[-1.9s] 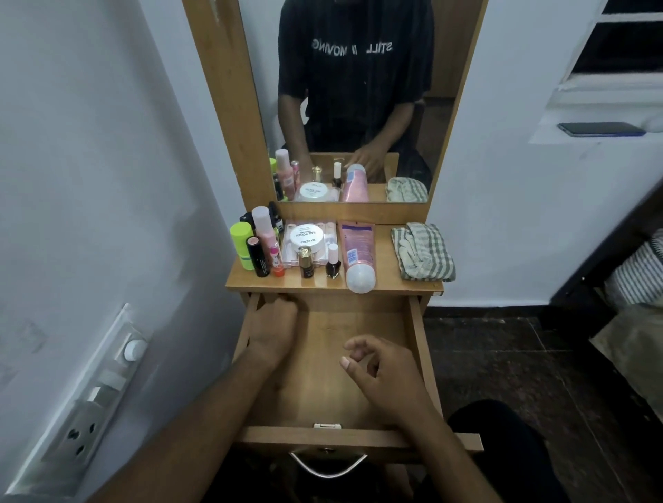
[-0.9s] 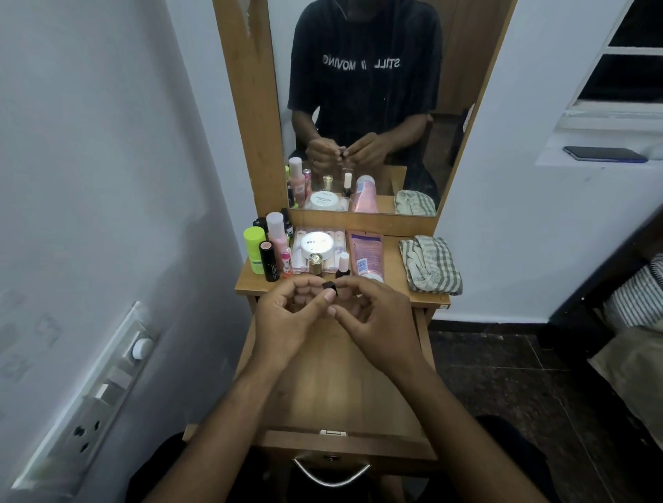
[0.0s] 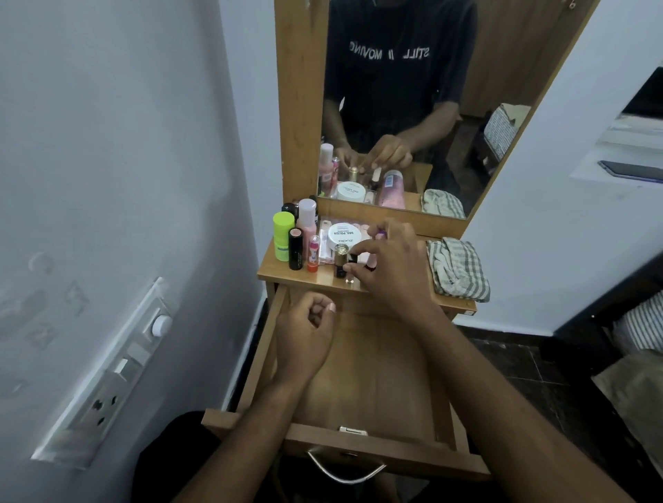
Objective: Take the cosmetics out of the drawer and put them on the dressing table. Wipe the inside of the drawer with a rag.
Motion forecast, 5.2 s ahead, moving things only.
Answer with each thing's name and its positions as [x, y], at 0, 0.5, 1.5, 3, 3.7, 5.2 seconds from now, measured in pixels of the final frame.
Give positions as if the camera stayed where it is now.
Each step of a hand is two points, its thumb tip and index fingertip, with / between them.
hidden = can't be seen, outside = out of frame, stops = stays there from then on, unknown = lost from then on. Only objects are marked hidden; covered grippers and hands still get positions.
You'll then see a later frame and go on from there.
green checked rag: [458, 269] [458, 269] [448, 264] [303, 311] [309, 414] [404, 377]
left hand: [330, 307]/[334, 308] [331, 308]/[335, 309] [333, 311]/[336, 313] [272, 305]/[286, 304] [275, 305]/[291, 305] [278, 303]/[296, 305]
right hand: [346, 263]/[352, 250] [349, 261]/[356, 246] [447, 270]/[458, 254] [288, 343]/[303, 312] [297, 398]/[291, 395] [412, 391]/[412, 369]

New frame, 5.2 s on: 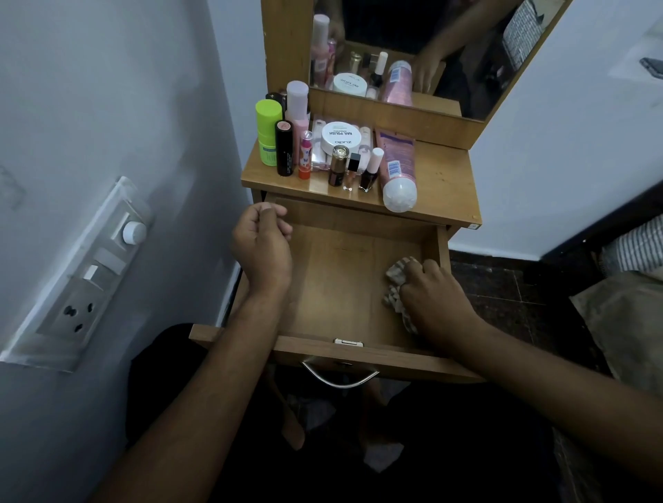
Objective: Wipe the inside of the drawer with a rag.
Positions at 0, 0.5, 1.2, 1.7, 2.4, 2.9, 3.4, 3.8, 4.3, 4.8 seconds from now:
green checked rag: [399, 290] [401, 264] [368, 262] [297, 288] [356, 330] [391, 339] [279, 318] [240, 280] [278, 226] [280, 206]
left hand: [266, 210]/[286, 211] [265, 210]/[284, 211] [270, 214]/[288, 214] [268, 211]/[283, 205] [331, 313]/[339, 315] [358, 335]/[364, 322] [269, 316]/[278, 311] [235, 293]/[252, 266] [263, 215]/[276, 199] [268, 232]/[276, 213]
right hand: [407, 303]/[407, 283] [398, 287]/[393, 271] [364, 260]/[370, 247] [286, 274]/[279, 243] [341, 314]/[330, 324] [383, 337]/[366, 334] [277, 326]/[274, 321] [258, 287]/[236, 273] [292, 237]/[270, 206] [287, 239]/[273, 224]

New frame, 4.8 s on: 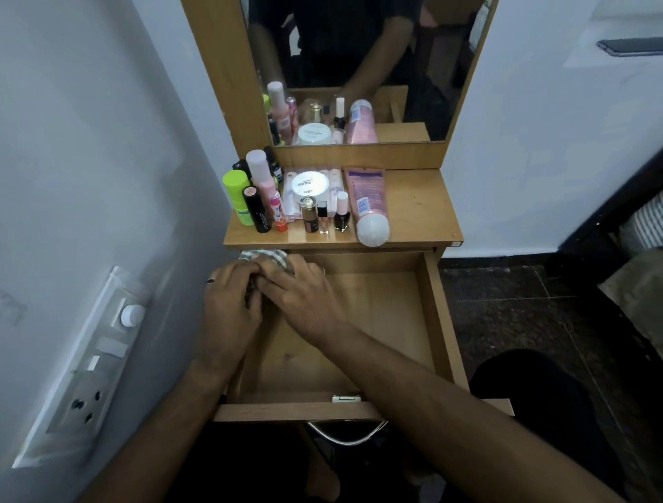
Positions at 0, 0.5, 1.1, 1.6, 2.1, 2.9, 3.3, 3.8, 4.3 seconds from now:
green checked rag: [263, 261] [285, 289] [386, 280] [423, 275] [455, 393] [273, 380] [384, 376] [395, 376] [295, 378]
left hand: [255, 289]/[259, 269] [276, 275]/[284, 257] [373, 285]/[388, 250] [418, 290]/[435, 262] [437, 382]/[438, 366] [250, 370]/[265, 365] [365, 376]/[362, 365] [374, 371]/[378, 355] [274, 348]/[291, 338]
right hand: [275, 292]/[260, 279] [300, 289]/[284, 263] [400, 278]/[399, 266] [427, 285]/[426, 275] [453, 369]/[455, 393] [272, 375]/[276, 385] [381, 364]/[364, 373] [389, 366]/[369, 362] [291, 366]/[286, 364]

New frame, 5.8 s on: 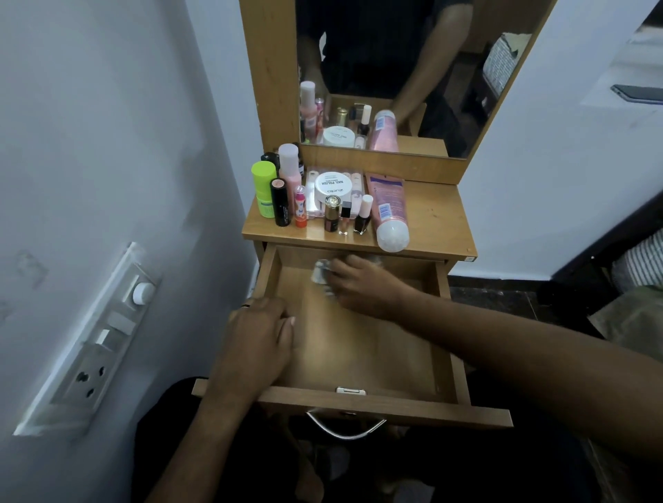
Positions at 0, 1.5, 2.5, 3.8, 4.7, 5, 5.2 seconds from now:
green checked rag: [325, 275] [347, 319] [375, 294] [301, 325] [325, 298] [409, 290] [499, 198]
left hand: [289, 320]/[288, 324] [328, 307]/[340, 306] [297, 270]/[303, 269] [293, 305]/[293, 306] [319, 283]/[317, 287] [330, 271]/[325, 285] [335, 270]/[333, 282]
right hand: [346, 290]/[345, 284] [351, 331]/[345, 293] [384, 307]/[369, 282] [299, 325]/[298, 303] [328, 305]/[319, 276] [419, 310]/[407, 274] [502, 211]/[503, 188]

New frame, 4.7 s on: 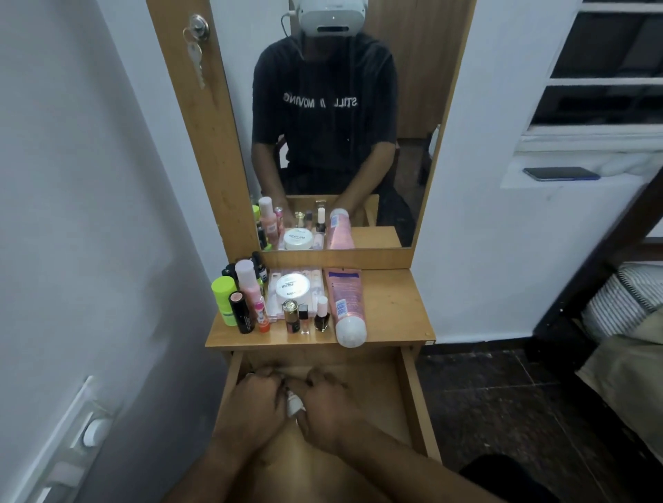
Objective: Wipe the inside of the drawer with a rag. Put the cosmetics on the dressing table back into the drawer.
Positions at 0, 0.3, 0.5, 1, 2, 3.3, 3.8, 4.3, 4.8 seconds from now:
green checked rag: [294, 403] [361, 397] [433, 291] [385, 274] [394, 285] stops
pink tube with white cap: [347, 307] [347, 307] [347, 307] [347, 307] [352, 304] [386, 421] [379, 421] stops
dark nail polish with white cap: [322, 314] [322, 314] [322, 314] [322, 314] [322, 314] [322, 314] [323, 313] [323, 312] [338, 372]
left hand: [287, 387]/[288, 390] [294, 376]/[291, 391] [298, 375]/[298, 387] [300, 386]/[303, 395] [348, 338]/[345, 333] [386, 415]/[380, 402] [244, 345]/[246, 342] [294, 317]/[285, 283] [290, 318]/[293, 303]
right hand: [299, 410]/[289, 377] [375, 417]/[361, 378] [439, 303]/[437, 281] [382, 283]/[396, 264] [356, 329]/[368, 305] [373, 417]/[375, 393] [286, 301]/[286, 282] [328, 311]/[321, 298] [338, 372]/[337, 363]

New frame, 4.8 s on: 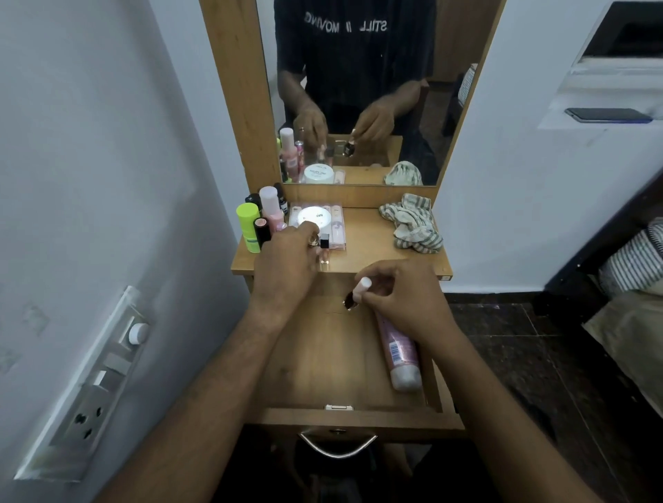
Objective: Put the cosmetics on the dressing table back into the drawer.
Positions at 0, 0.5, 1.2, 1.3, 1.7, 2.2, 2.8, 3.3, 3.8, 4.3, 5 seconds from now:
clear nail polish with black cap: [324, 249] [324, 249] [324, 249] [324, 249] [324, 249] [325, 253] [299, 294] [290, 289] [285, 286] stops
dark nail polish with white cap: [357, 294] [286, 303] [276, 291] [274, 286] stops
nail polish with gold cap: [313, 239] [250, 299] [268, 300] [270, 297] [273, 295] [274, 301] stops
black lipstick with pink top: [263, 233] [263, 233] [263, 233] [263, 233] [263, 233] [263, 233] [263, 233] [263, 233] [267, 235] [267, 235] [256, 294]
left hand: [313, 245]/[315, 231] [254, 300]/[247, 285] [273, 307]/[269, 291] [276, 307]/[271, 291] [279, 304]/[276, 290] [274, 297]/[274, 305] [257, 275]/[257, 274] [261, 243]/[244, 230] [272, 243]/[258, 240] [280, 235]/[262, 248] [261, 303]/[252, 294]
right hand: [358, 295]/[357, 287] [290, 309]/[283, 303] [287, 308]/[285, 296] [292, 307]/[288, 298] [303, 316]/[311, 307] [316, 235]/[325, 212] [298, 297]/[298, 278] [290, 293]/[291, 287] [293, 302]/[286, 296] [293, 307]/[295, 301] [302, 325]/[299, 314]

